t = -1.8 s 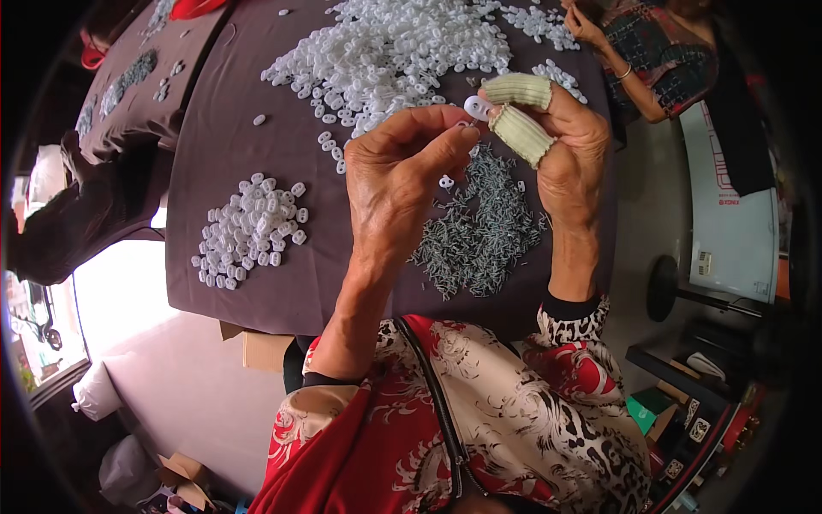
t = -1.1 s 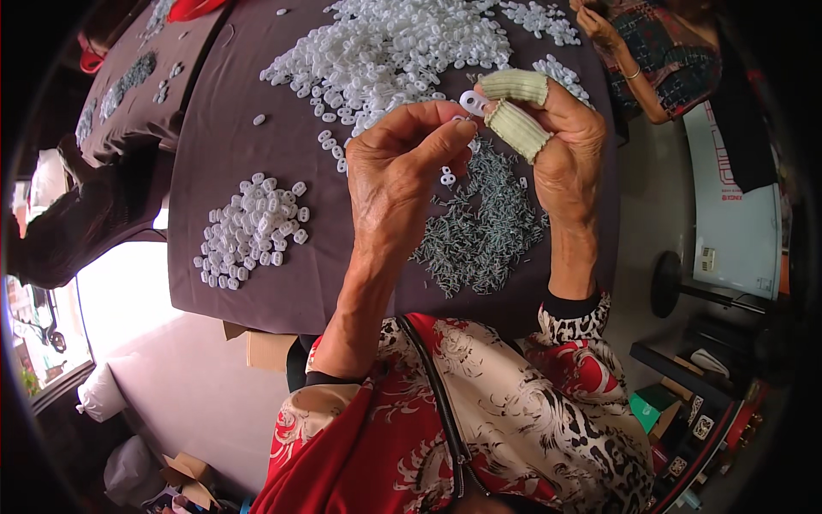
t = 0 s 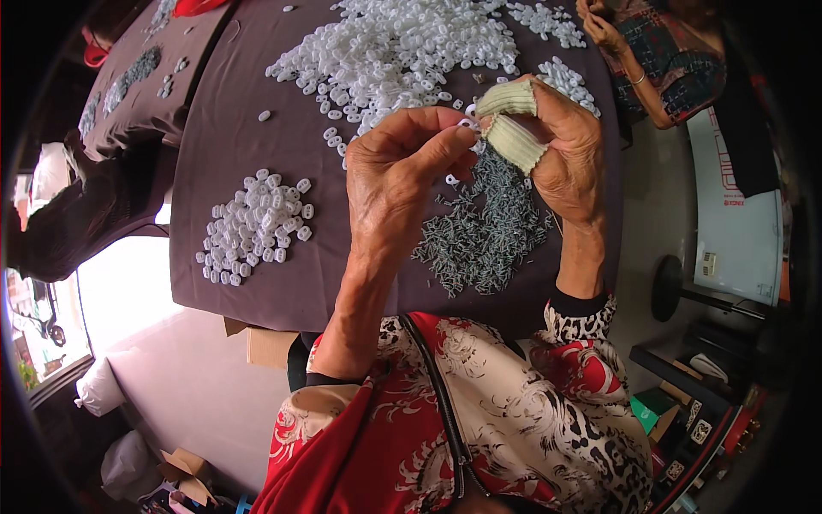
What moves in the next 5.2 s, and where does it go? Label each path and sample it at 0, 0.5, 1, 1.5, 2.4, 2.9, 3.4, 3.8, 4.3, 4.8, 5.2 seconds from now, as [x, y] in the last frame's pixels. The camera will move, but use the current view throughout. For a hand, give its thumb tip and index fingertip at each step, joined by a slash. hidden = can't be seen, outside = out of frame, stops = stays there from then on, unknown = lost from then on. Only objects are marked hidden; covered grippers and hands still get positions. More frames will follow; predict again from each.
white oval plastic buckle shell: [471, 109] [467, 112] [490, 94] [489, 92] [481, 91] [476, 92] [467, 97] [472, 94] [466, 97] [465, 93] [478, 99]
left hand: [466, 130]/[465, 124] [463, 131]/[465, 128] [459, 122]/[461, 120] [459, 119]/[462, 117] [465, 117]/[468, 112] [463, 118]/[462, 112] [463, 117]/[460, 108] [457, 117]/[455, 109] [464, 115]/[466, 114] stops
right hand: [516, 130]/[493, 105] [506, 133]/[488, 108] [524, 108]/[506, 84] [523, 94]/[509, 73] [514, 95]/[500, 62] [514, 101]/[491, 66] [498, 104]/[485, 72] [504, 100]/[488, 70] [499, 106]/[481, 74] [497, 100]/[482, 72] [507, 110]/[485, 81]

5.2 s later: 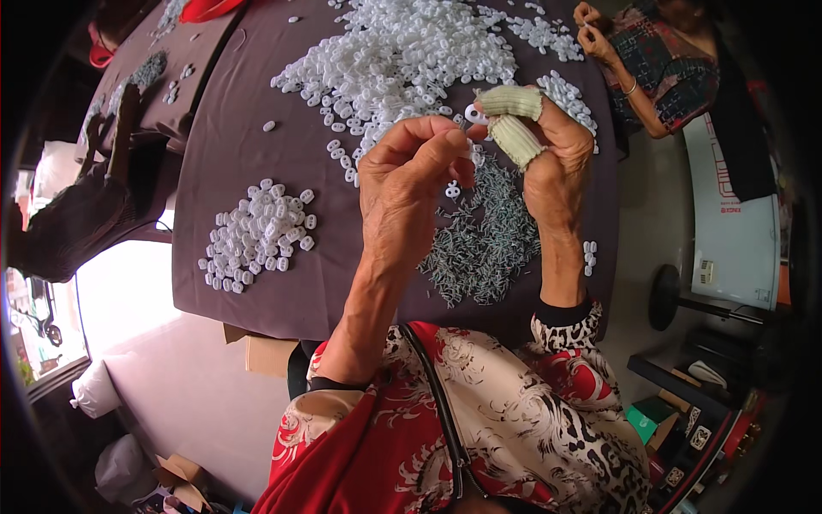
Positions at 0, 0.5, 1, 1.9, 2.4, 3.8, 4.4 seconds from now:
white oval plastic buckle shell: [477, 114] hidden hidden [462, 137] [473, 139] hidden [473, 131]
small white plastic buckle insert: hidden hidden hidden [455, 164] [460, 149] [455, 153] [460, 147]
left hand: [454, 133]/[460, 132] [450, 142]/[452, 141] [460, 153]/[460, 151] [442, 146]/[457, 150] [454, 152]/[454, 137] [459, 162]/[451, 138] [454, 153]/[452, 135]
right hand: [504, 125]/[483, 97] [487, 140]/[470, 128] [492, 153]/[469, 135] [491, 164]/[474, 146] [505, 148]/[488, 135] [489, 153]/[474, 139] [503, 146]/[486, 122]

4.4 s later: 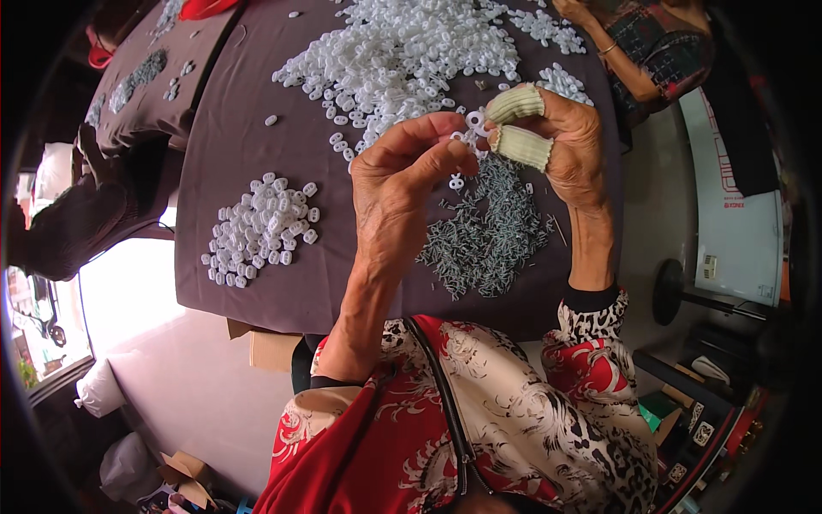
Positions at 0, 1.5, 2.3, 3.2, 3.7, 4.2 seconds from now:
left hand: [458, 143]/[455, 125] [468, 134]/[468, 119] [465, 135]/[463, 121] [465, 132]/[453, 98] stops
right hand: [507, 136]/[490, 112] [506, 110]/[490, 84] [500, 111]/[481, 89] [497, 118]/[483, 97] [501, 116]/[485, 90] [501, 113]/[486, 89]

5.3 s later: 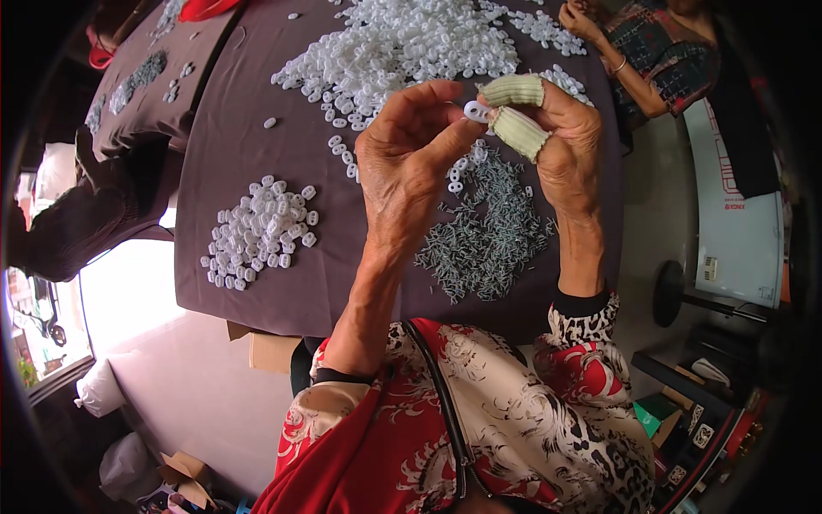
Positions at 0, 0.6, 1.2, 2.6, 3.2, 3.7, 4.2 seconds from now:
white oval plastic buckle shell: [478, 112] [478, 115] [471, 119] [478, 112] [480, 103] [470, 99] [460, 101]
small white plastic buckle insert: hidden hidden [466, 131] [465, 120] [454, 122] [450, 117] [440, 117]
left hand: [478, 124]/[460, 93] [478, 126]/[463, 101] [470, 135]/[456, 106] [475, 126]/[474, 118] [466, 126]/[469, 123] [459, 123]/[460, 118] [450, 117]/[451, 116]
right hand: [504, 113]/[489, 90] [511, 121]/[489, 97] [502, 126]/[484, 101] [498, 119]/[488, 100] [504, 109]/[495, 91] [496, 103]/[482, 82] [486, 106]/[475, 82]

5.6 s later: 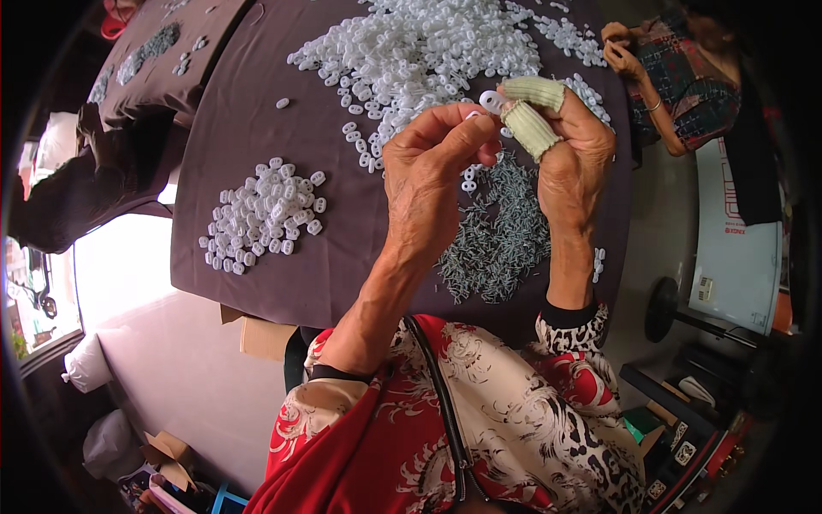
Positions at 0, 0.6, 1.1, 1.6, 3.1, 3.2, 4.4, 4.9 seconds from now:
white oval plastic buckle shell: [492, 102] [492, 102] [490, 103] [490, 105] [488, 112] [489, 112] [503, 134] [505, 138]
small white plastic buckle insert: [473, 116] [474, 116] [477, 114] [478, 115] [486, 114] [487, 113] [503, 134] [505, 138]
left hand: [481, 119]/[489, 118] [481, 120]/[489, 119] [484, 120]/[490, 118] [485, 120]/[487, 114] [473, 116]/[482, 116] [474, 117]/[483, 116] [484, 123]/[491, 130] [488, 128]/[495, 135]
right hand: [514, 111]/[507, 86] [513, 111]/[505, 84] [514, 117]/[504, 87] [512, 116]/[503, 91] [497, 140]/[502, 103] [500, 138]/[504, 104] [507, 152]/[506, 114] [517, 152]/[508, 120]

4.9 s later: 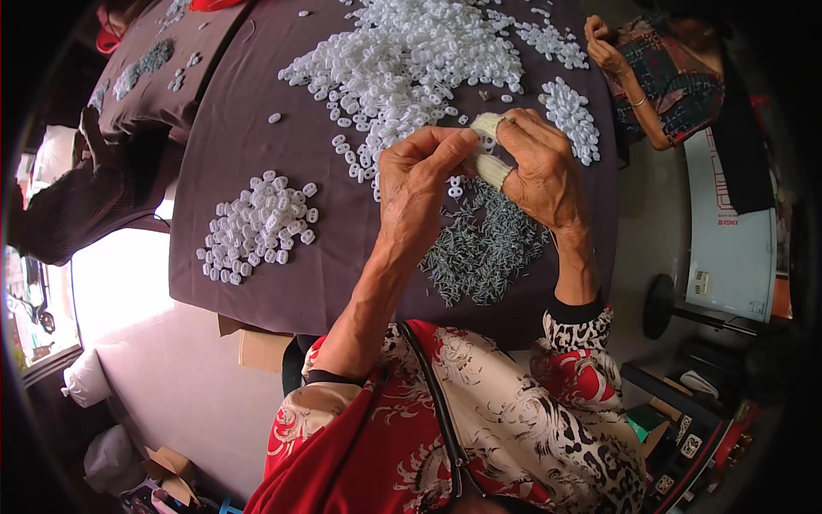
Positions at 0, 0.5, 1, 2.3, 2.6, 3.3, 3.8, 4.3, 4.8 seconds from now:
left hand: [468, 133]/[476, 140] [472, 135]/[481, 145] [471, 142]/[479, 148] [465, 141]/[473, 146] [458, 137]/[468, 146] [474, 152]/[482, 145] [372, 159]/[371, 162] [264, 207]/[257, 208] [393, 221]/[391, 214]
right hand: [499, 156]/[488, 125] [503, 158]/[500, 132] [503, 158]/[508, 146] [492, 166]/[503, 140] [482, 165]/[488, 127] [494, 152]/[489, 119] [478, 163]/[469, 136] [452, 190]/[453, 183] [428, 202]/[431, 202]

